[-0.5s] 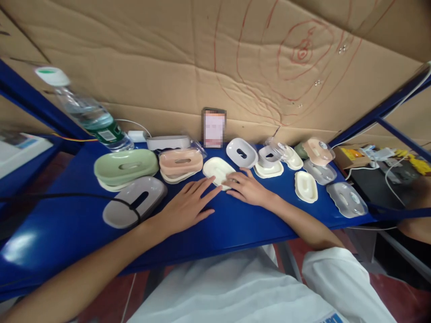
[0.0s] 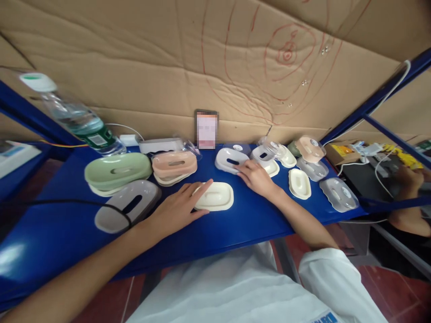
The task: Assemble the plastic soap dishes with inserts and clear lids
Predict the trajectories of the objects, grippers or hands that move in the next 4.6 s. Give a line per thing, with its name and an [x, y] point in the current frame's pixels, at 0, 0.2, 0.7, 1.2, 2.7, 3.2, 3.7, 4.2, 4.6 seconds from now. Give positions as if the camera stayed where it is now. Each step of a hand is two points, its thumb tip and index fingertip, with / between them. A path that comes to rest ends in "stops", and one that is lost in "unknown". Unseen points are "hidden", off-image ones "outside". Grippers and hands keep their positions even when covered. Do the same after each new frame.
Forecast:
lavender slotted insert: [231, 161] [215, 190] stops
clear lid with sticker: [190, 149] [190, 149] [190, 149] [190, 149] [187, 151] [199, 147] [233, 167] [213, 184] [213, 186]
left hand: [207, 207]/[211, 183] [208, 204]/[210, 177] [208, 206]/[208, 181] [207, 209]/[207, 191] [204, 209]/[205, 196] [201, 208]/[206, 195] [201, 207]/[206, 194] [202, 198]/[203, 172] [203, 203]/[206, 178]
right hand: [237, 176]/[232, 169] [230, 201]/[220, 196] [223, 200]/[214, 196] [223, 205]/[214, 196] [185, 151]/[193, 142] [205, 154]/[204, 143] [241, 179]/[237, 164] [229, 197]/[222, 179] [228, 201]/[220, 183]

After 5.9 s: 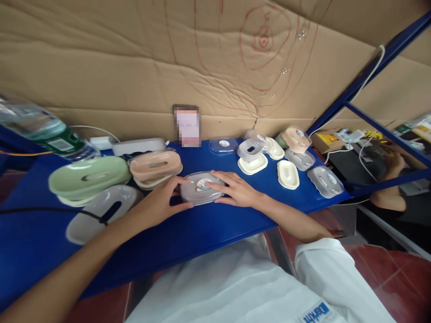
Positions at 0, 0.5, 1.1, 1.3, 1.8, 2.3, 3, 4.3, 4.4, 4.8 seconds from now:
lavender slotted insert: [201, 189] [199, 187] [188, 172] stops
clear lid with sticker: [201, 187] [199, 183] [188, 169] stops
cream soap dish base: [253, 164] [253, 164] [253, 164] [241, 190] [223, 201] [227, 200] [226, 201] [224, 202] [223, 200] [226, 205]
lavender slotted insert: [250, 150] [250, 150] [237, 165] [229, 168] [222, 184] [224, 188] [222, 187] [220, 189] [220, 189] [221, 192]
clear lid with sticker: [223, 146] [223, 146] [223, 146] [223, 146] [223, 146] [223, 146] [223, 146] [230, 166] [230, 164] [233, 169]
left hand: [193, 205]/[187, 185] [192, 199]/[185, 183] [218, 221]/[228, 204] [228, 220]/[238, 201] [214, 206]/[222, 190] [214, 203]/[220, 194] [211, 203]/[219, 196] [209, 203]/[213, 198] [211, 203]/[213, 197] [213, 206]/[214, 192]
right hand: [215, 202]/[205, 185] [223, 186]/[217, 166] [244, 173]/[237, 166] [235, 177]/[232, 172] [224, 199]/[220, 190] [232, 173]/[222, 164] [226, 199]/[217, 179] [233, 173]/[231, 158] [233, 173]/[230, 155] [237, 180]/[231, 161]

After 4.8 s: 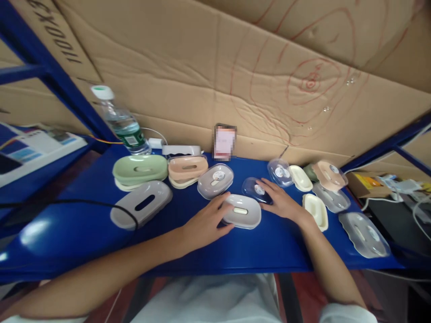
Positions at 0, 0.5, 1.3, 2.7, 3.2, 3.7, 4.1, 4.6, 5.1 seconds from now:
lavender slotted insert: [241, 211] [240, 210] [240, 209] [255, 164] stops
clear lid with sticker: [256, 189] [241, 207] [240, 205] [256, 162] stops
cream soap dish base: [316, 211] [316, 211] [316, 211] [316, 211] [316, 211] [261, 227] [219, 233] [233, 251] [234, 227]
lavender slotted insert: [142, 204] [142, 204] [142, 204] [142, 204] [142, 204] [146, 199] [196, 210] [229, 230] [235, 212]
clear lid with sticker: [280, 171] [280, 171] [280, 171] [257, 201] [238, 207] [235, 203] [235, 203] [235, 203] [253, 190]
clear lid with sticker: hidden hidden hidden [271, 209] [293, 211] stops
left hand: [231, 223]/[235, 209] [231, 223]/[232, 188] [231, 223]/[238, 195] [237, 233]/[248, 211] [231, 228]/[243, 209] [151, 214]/[147, 202] [188, 235]/[195, 218] [216, 248]/[225, 236] [226, 227]/[233, 218]
right hand: [259, 203]/[256, 181] [246, 227]/[239, 201] [245, 224]/[235, 202] [262, 214]/[261, 199] [315, 227]/[316, 219] [277, 255]/[274, 249] [242, 243]/[230, 233] [249, 246]/[242, 222] [255, 212]/[251, 190]

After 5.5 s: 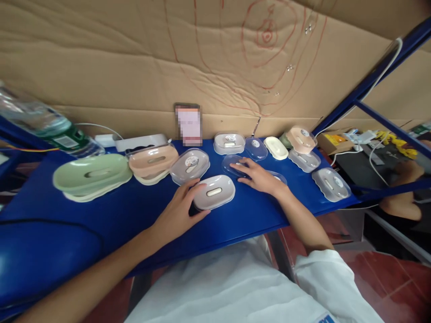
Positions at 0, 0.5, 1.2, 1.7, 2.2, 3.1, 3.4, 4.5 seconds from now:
lavender slotted insert: [213, 192] [211, 196] [232, 163] stops
clear lid with sticker: [236, 165] [213, 192] [233, 160] stops
clear lid with sticker: [276, 179] [276, 179] [276, 179] [276, 179] [217, 197] [227, 188] stops
cream soap dish base: [276, 148] [276, 148] [276, 148] [276, 148] [272, 146] [225, 233] [210, 232] [223, 235]
pink slotted insert: [154, 161] [154, 161] [154, 161] [154, 161] [154, 161] [154, 161] [152, 162] [217, 220]
left hand: [206, 208]/[205, 186] [207, 212]/[199, 177] [205, 209]/[210, 191] [212, 225]/[224, 211] [208, 219]/[216, 205] [209, 217]/[219, 196] [169, 186]/[175, 167] [216, 242]/[227, 233]
right hand: [238, 179]/[230, 166] [227, 206]/[209, 197] [250, 175]/[242, 160] [257, 171]/[251, 161] [265, 159]/[267, 145] [231, 250]/[216, 241] [223, 245]/[208, 239] [235, 236]/[222, 216]

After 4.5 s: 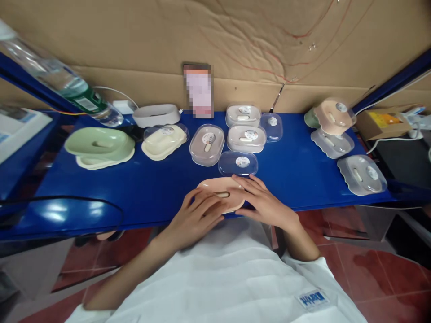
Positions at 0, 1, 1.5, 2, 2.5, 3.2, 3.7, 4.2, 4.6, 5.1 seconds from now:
lavender slotted insert: [246, 139] [246, 139] [246, 139] [246, 139] [246, 139] [246, 139] [246, 139] [251, 138] [295, 141] [295, 141]
clear lid with sticker: [247, 136] [247, 136] [247, 136] [247, 136] [247, 136] [247, 136] [247, 136] [252, 135] [296, 137] [296, 137]
pink slotted insert: [221, 194] [219, 193] [217, 189] [220, 195] [219, 201] [283, 139] [285, 118] stops
clear lid with sticker: [271, 127] [271, 127] [283, 142] [221, 193] [218, 198] [285, 136] [286, 115] stops
left hand: [217, 213]/[229, 207] [211, 208]/[215, 202] [205, 207]/[212, 196] [210, 212]/[204, 178] [210, 215]/[210, 182] [205, 206]/[213, 187] [205, 204]/[214, 187] [205, 206]/[216, 195] [204, 205]/[216, 199] [203, 206]/[216, 199]
right hand: [236, 211]/[226, 190] [272, 155]/[277, 144] [277, 153]/[287, 139] [240, 218]/[232, 193] [226, 221]/[219, 200] [292, 149]/[287, 134] [280, 137]/[279, 123] [254, 154]/[248, 140] [271, 156]/[261, 143] [240, 134]/[237, 116]

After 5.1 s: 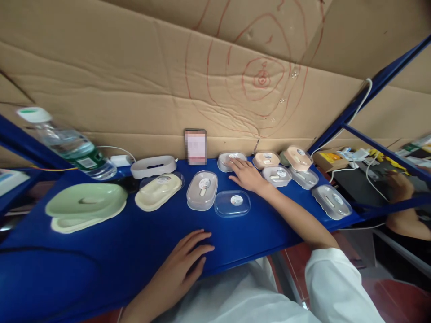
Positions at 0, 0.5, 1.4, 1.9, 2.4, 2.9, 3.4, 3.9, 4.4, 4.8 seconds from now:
lavender slotted insert: [231, 162] [242, 164] stops
clear lid with sticker: [232, 160] [242, 161] stops
clear lid with sticker: [232, 204] [230, 205] [224, 212] [224, 212] [224, 212] [224, 212] [230, 204] [239, 183] stops
cream soap dish base: [158, 193] [158, 193] [158, 193] [158, 193] [158, 193] [165, 202] [196, 251] [214, 228] [217, 224] hidden
clear lid with sticker: [162, 183] [162, 183] [171, 181] [171, 179] [169, 181] [170, 184] stops
lavender slotted insert: [154, 166] [154, 166] [154, 166] [154, 166] [154, 166] [154, 166] [154, 166] [152, 166] [150, 154] [215, 210]
left hand: [201, 256]/[215, 245] [197, 244]/[208, 230] [169, 188]/[163, 175] [167, 184]/[162, 178] [149, 189]/[154, 181] [163, 213]/[162, 212] [188, 256]/[184, 257] [151, 185]/[156, 169] [157, 173]/[150, 166] [218, 230]/[220, 229]
right hand: [231, 175]/[227, 162] [232, 212]/[225, 197] [230, 227]/[220, 207] [230, 226]/[219, 206] [230, 227]/[219, 206] [230, 226]/[219, 205] [235, 215]/[226, 197] [224, 240]/[213, 231] [225, 230]/[214, 213] [230, 233]/[220, 210]

